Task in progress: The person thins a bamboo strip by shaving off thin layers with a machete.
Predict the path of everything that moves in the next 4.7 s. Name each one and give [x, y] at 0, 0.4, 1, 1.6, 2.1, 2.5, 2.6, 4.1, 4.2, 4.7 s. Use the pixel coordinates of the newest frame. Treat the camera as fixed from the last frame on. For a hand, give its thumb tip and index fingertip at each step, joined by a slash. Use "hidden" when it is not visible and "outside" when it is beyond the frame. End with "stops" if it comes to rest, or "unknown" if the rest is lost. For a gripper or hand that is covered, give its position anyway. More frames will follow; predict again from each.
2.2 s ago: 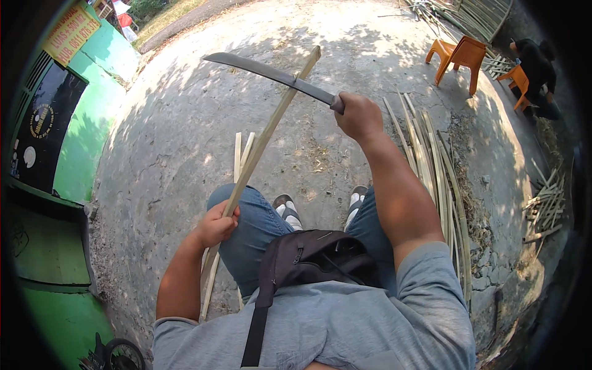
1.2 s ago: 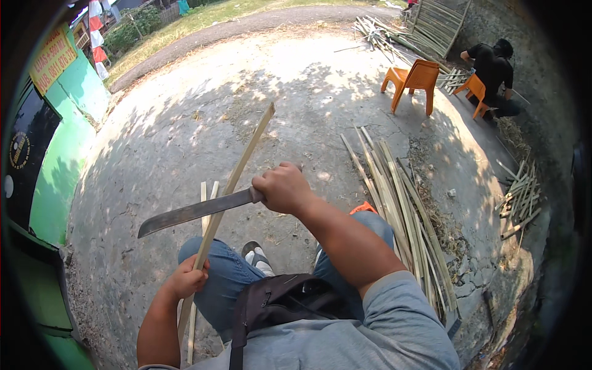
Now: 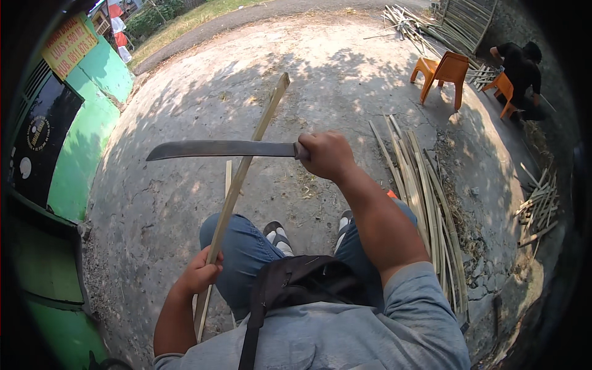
machete: [235, 148] [264, 106] [266, 109] [269, 110] [239, 160] [245, 126] [229, 168] [265, 104] [264, 104] [271, 93]
long flat bamboo strip: [234, 190] [238, 199] [241, 203] [238, 200] [236, 200] [232, 198] [235, 196] [237, 198] stops
left hand: [219, 265]/[221, 258] [217, 273]/[219, 265] [220, 276]/[223, 269] [211, 281]/[212, 273] [215, 280]/[217, 272] [214, 280]/[215, 273] [216, 277]/[217, 270] [217, 286]/[217, 278] stops
right hand: [303, 146]/[310, 145] [325, 130]/[331, 130] [323, 134]/[329, 135] [326, 129]/[332, 133] [306, 148]/[313, 149] [312, 140]/[317, 140] [302, 156]/[307, 154] [323, 133]/[330, 132] [321, 130]/[329, 132] [321, 140]/[322, 140]

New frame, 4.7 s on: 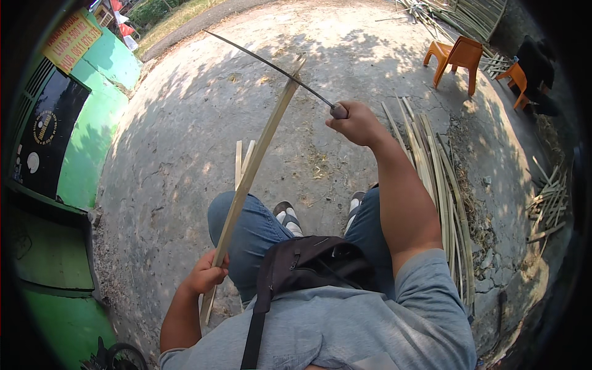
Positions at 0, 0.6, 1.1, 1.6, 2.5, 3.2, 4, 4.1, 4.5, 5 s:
machete: [279, 70] [252, 110] [309, 69] [354, 44] [364, 33] [334, 34] [293, 53] [294, 52] [295, 56] [281, 56]
long flat bamboo strip: [248, 177] [248, 173] [246, 174] [244, 171] [147, 61] [188, 113] [201, 137] [203, 137] [241, 144] [261, 153]
left hand: [225, 270]/[226, 261] [229, 265]/[227, 257] [225, 272]/[225, 262] [223, 259]/[225, 248] [186, 64]/[185, 64] [198, 97]/[202, 84] [234, 120]/[239, 102] [237, 119]/[245, 104] [195, 194]/[167, 161] [182, 234]/[182, 219]
right hand: [332, 118]/[333, 118] [328, 113]/[331, 114] [350, 109]/[353, 104] [355, 94]/[362, 93] [344, 88]/[352, 97] [316, 109]/[318, 86] [299, 143]/[306, 112] [300, 142]/[307, 111] [311, 138]/[317, 115] [314, 135]/[314, 111]

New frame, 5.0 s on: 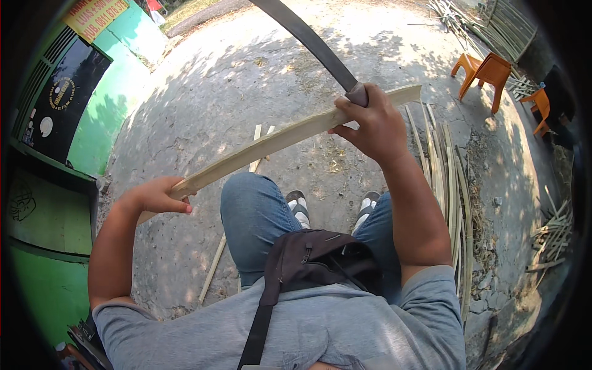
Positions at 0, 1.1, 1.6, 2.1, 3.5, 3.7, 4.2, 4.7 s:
machete: [314, 43] [245, 129] [237, 153] [241, 143] [248, 128] [242, 143] [253, 122] [256, 116]
long flat bamboo strip: [282, 138] [267, 138] [268, 139] [268, 140] [270, 141] [270, 141] [273, 138] [274, 136]
left hand: [191, 210]/[193, 195] [260, 190]/[254, 192] [261, 191]/[255, 194] [256, 186]/[251, 196] stops
right hand: [338, 127]/[341, 103] [320, 142]/[323, 130] [308, 156]/[313, 152] [311, 153]/[316, 149] [318, 142]/[320, 143] [316, 144]/[317, 145] [323, 137]/[327, 136] [325, 133]/[328, 132]

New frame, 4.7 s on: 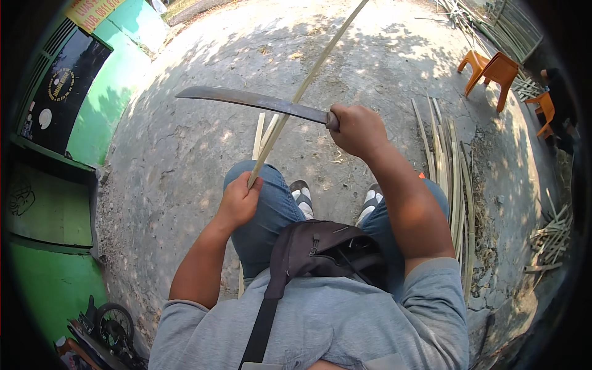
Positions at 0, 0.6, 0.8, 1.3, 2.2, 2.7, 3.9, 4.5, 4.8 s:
machete: [263, 102] [261, 113] [271, 94] [260, 107] [261, 123] [269, 111] [275, 110] [297, 73] [310, 61]
long flat bamboo strip: [281, 123] [281, 127] [283, 126] [280, 127] [284, 130] [287, 130] [290, 130] stops
right hand: [334, 122]/[337, 121] [338, 123]/[338, 123] [343, 119]/[343, 119] [337, 117]/[341, 118] [341, 122]/[346, 121] [349, 114]/[353, 114] [358, 109]/[360, 110] [368, 98]/[371, 100] [378, 96]/[382, 97]

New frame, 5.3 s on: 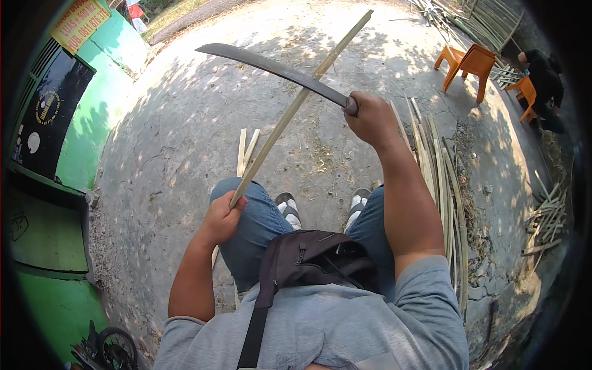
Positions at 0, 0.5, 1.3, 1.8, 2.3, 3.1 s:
machete: [282, 70] [279, 73] [268, 95] [262, 99] stops
left hand: [246, 196]/[242, 203] [251, 207]/[244, 203] stops
right hand: [350, 102]/[353, 106] [349, 104]/[353, 106] [343, 109]/[345, 111] [341, 110]/[343, 109] stops

